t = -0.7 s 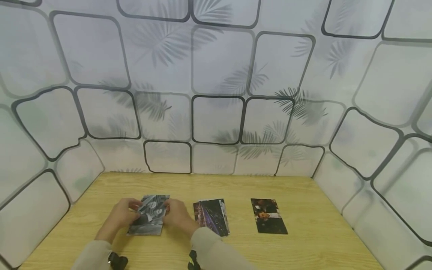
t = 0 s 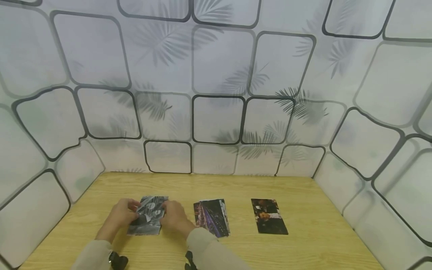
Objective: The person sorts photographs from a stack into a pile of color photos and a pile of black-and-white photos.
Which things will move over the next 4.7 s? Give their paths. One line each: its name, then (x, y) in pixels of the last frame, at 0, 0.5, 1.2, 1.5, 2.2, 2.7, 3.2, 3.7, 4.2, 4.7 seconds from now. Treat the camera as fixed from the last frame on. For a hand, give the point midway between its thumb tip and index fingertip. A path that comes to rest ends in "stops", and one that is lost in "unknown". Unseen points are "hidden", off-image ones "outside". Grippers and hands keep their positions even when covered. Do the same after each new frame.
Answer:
left hand: (138, 210) (138, 212) (138, 212) (144, 208) (164, 204) (174, 206) (179, 207) (183, 208) (187, 210) (191, 211)

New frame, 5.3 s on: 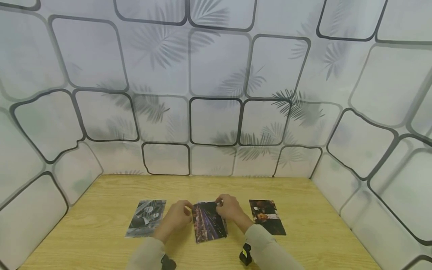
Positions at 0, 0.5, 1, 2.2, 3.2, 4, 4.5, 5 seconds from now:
color photo of city lights at night: (209, 221) (210, 222) (210, 220) (211, 219) (210, 211) (221, 209) (229, 210) (239, 210)
left hand: (192, 213) (195, 212) (196, 209) (199, 215) (200, 207) (211, 210) (218, 210) (229, 210)
right hand: (216, 205) (216, 206) (216, 207) (217, 208) (219, 204) (230, 204) (238, 203) (249, 203)

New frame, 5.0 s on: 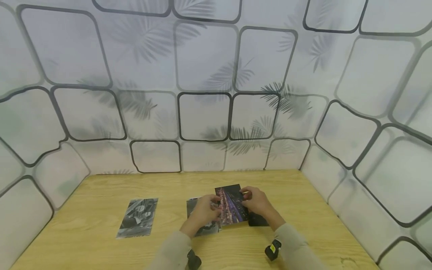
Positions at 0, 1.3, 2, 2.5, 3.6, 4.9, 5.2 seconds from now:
color photo of city lights at night: (231, 205) (257, 207) stops
black-and-white group portrait photo: (198, 210) (198, 210) (198, 210) (198, 210) (198, 210) (198, 219) (197, 220)
left hand: (221, 206) (244, 208) (244, 208) (245, 208) (205, 203) (188, 209) (189, 207)
right hand: (241, 198) (265, 201) (268, 202) (267, 199) (229, 200) (214, 205) (214, 205)

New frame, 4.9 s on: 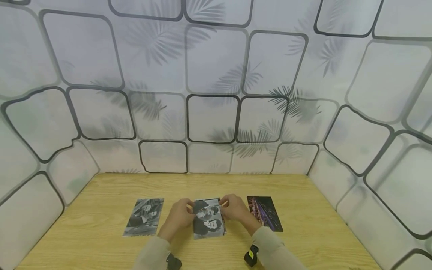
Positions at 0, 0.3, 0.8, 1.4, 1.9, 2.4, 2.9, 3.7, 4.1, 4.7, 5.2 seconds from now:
black-and-white group portrait photo: (208, 218) (207, 218) (206, 218) (207, 219) (205, 217) (197, 213) (184, 213) (166, 213) (161, 212) (154, 210) (149, 209)
left hand: (194, 210) (194, 208) (193, 208) (194, 211) (191, 210) (185, 209) (173, 207) (155, 207) (150, 207) (145, 205) (141, 203)
right hand: (220, 207) (219, 207) (218, 208) (218, 208) (215, 207) (209, 206) (196, 206) (179, 206) (174, 206) (169, 206) (165, 206)

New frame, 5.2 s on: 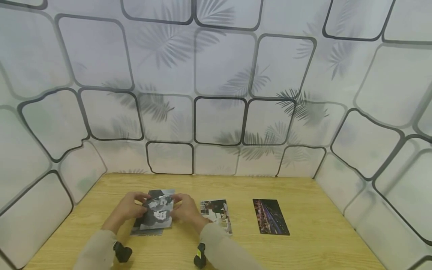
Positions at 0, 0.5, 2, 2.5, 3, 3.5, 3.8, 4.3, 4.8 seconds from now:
black-and-white group portrait photo: (157, 209) (153, 212) (151, 217) stops
color photo of a person in white: (216, 215) (216, 215) (216, 215) (216, 215) (216, 215) (216, 215) (216, 215) (224, 221) (224, 221)
left hand: (148, 204) (143, 206) (140, 209) (156, 205) (177, 205) (194, 210) (199, 211) stops
right hand: (171, 207) (166, 210) (166, 214) (175, 210) (193, 206) (213, 205) (221, 205) (226, 204) (225, 205)

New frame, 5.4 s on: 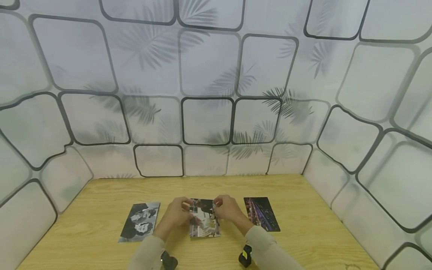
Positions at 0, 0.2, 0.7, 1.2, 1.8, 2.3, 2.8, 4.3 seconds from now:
color photo of a person in white: (204, 218) (204, 217) (206, 214) (213, 211) (230, 211) (248, 210) (258, 211) (261, 214)
left hand: (192, 210) (192, 209) (194, 207) (202, 206) (218, 206) (234, 207) (246, 209) (244, 211)
right hand: (214, 205) (213, 207) (215, 204) (221, 202) (237, 201) (255, 203) (265, 204) (266, 203)

